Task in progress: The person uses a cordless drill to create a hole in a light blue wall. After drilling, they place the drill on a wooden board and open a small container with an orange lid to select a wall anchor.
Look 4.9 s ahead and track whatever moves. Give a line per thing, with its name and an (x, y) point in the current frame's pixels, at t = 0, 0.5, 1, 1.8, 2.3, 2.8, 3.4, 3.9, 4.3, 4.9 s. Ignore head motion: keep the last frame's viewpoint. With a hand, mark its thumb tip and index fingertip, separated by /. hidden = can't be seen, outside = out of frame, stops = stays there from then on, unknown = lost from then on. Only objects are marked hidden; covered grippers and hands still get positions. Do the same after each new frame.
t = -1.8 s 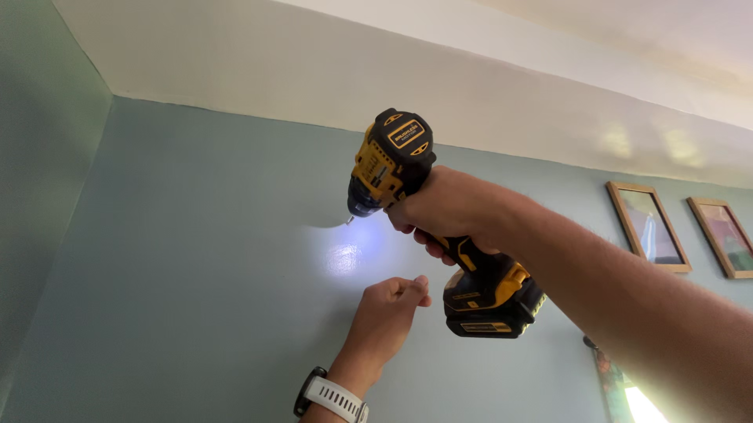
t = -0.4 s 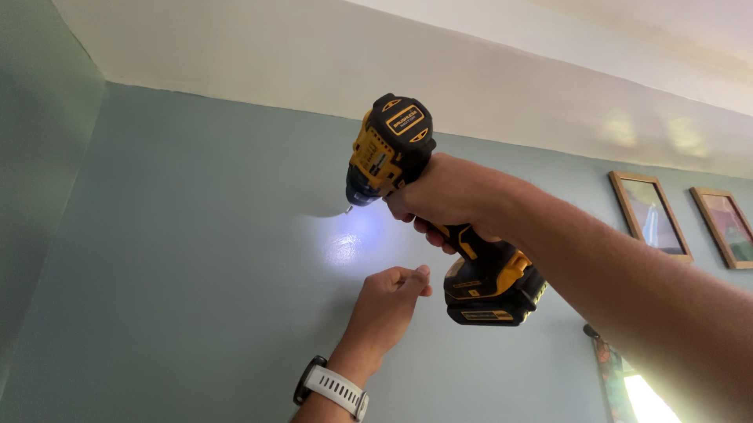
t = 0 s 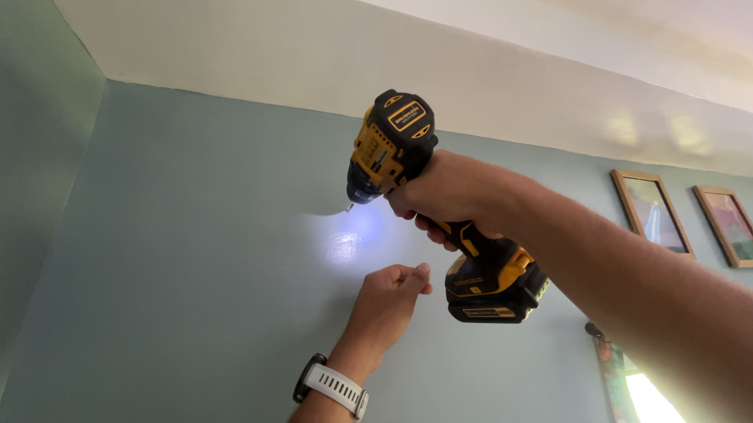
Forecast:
left hand: (427, 267)/(430, 290) (423, 265)/(425, 294) (377, 257)/(382, 278) (289, 232)/(299, 258) (301, 255)/(277, 239) (302, 281)/(287, 237) (300, 282)/(284, 238) (300, 283)/(285, 240) (300, 280)/(281, 241) (293, 276)/(276, 238)

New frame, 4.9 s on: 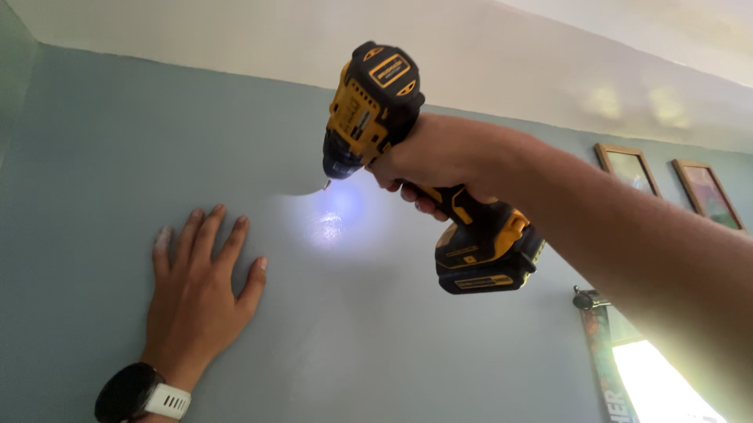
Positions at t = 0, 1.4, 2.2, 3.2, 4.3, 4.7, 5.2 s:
yellow and black cordless drill: (380, 120) (377, 136) (380, 129) (381, 131) (380, 125) stops

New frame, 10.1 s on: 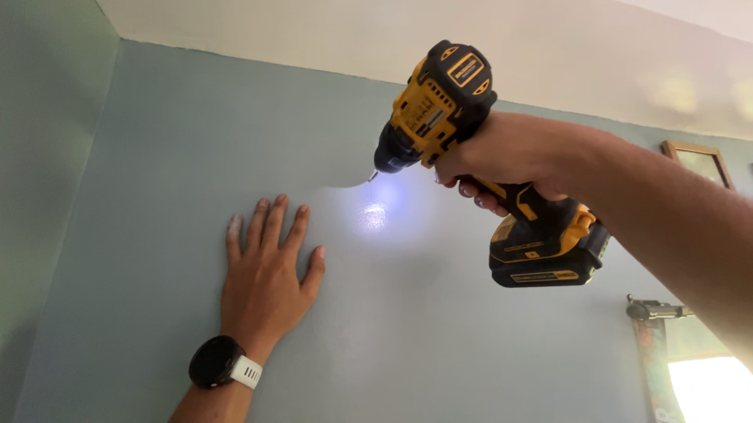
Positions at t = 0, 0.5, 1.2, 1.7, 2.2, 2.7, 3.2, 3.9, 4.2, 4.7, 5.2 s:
yellow and black cordless drill: (444, 118) (442, 107) (454, 107) (455, 109) (459, 102) (452, 114) (457, 110) (458, 112) (459, 105) (455, 111) (447, 119)
right hand: (435, 185)/(440, 183) (438, 178)/(444, 176) (445, 175)/(448, 173) (447, 175)/(453, 173) (456, 173)/(456, 172) (445, 179)/(449, 179) (449, 174)/(453, 174) (449, 179)/(453, 177) (449, 175)/(452, 172) (445, 180)/(451, 176) (440, 184)/(448, 181)

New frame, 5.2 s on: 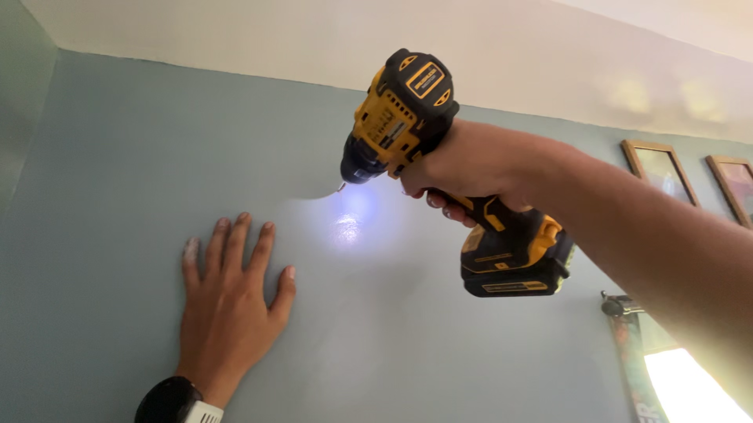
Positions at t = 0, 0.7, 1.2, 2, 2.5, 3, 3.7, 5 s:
yellow and black cordless drill: (407, 127) (403, 140) (405, 142) (406, 137) (404, 130) (400, 126) (399, 131) (410, 115)

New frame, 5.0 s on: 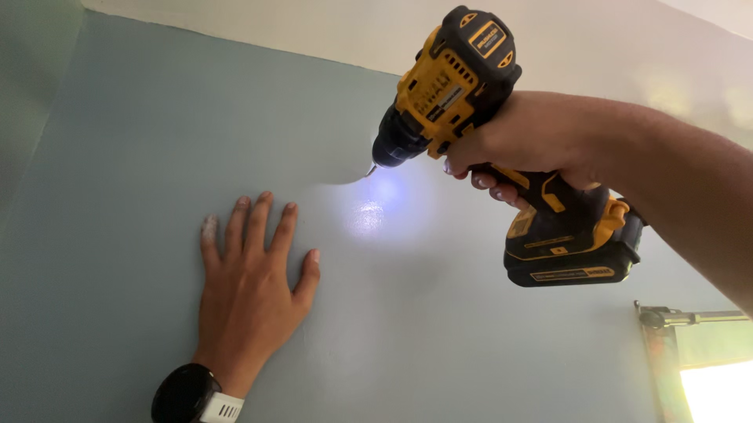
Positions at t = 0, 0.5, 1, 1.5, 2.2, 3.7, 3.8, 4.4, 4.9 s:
yellow and black cordless drill: (455, 96) (454, 109) (455, 110) (453, 103) (451, 119) (449, 122) (453, 120) (455, 105) (458, 98)
right hand: (448, 177)/(451, 172) (447, 182)/(455, 183) (450, 186)/(454, 181) (448, 181)/(450, 178) (443, 188)/(448, 185) (444, 191)/(457, 192) (446, 190)/(455, 190) (451, 179)/(458, 179) (452, 175)/(455, 173)

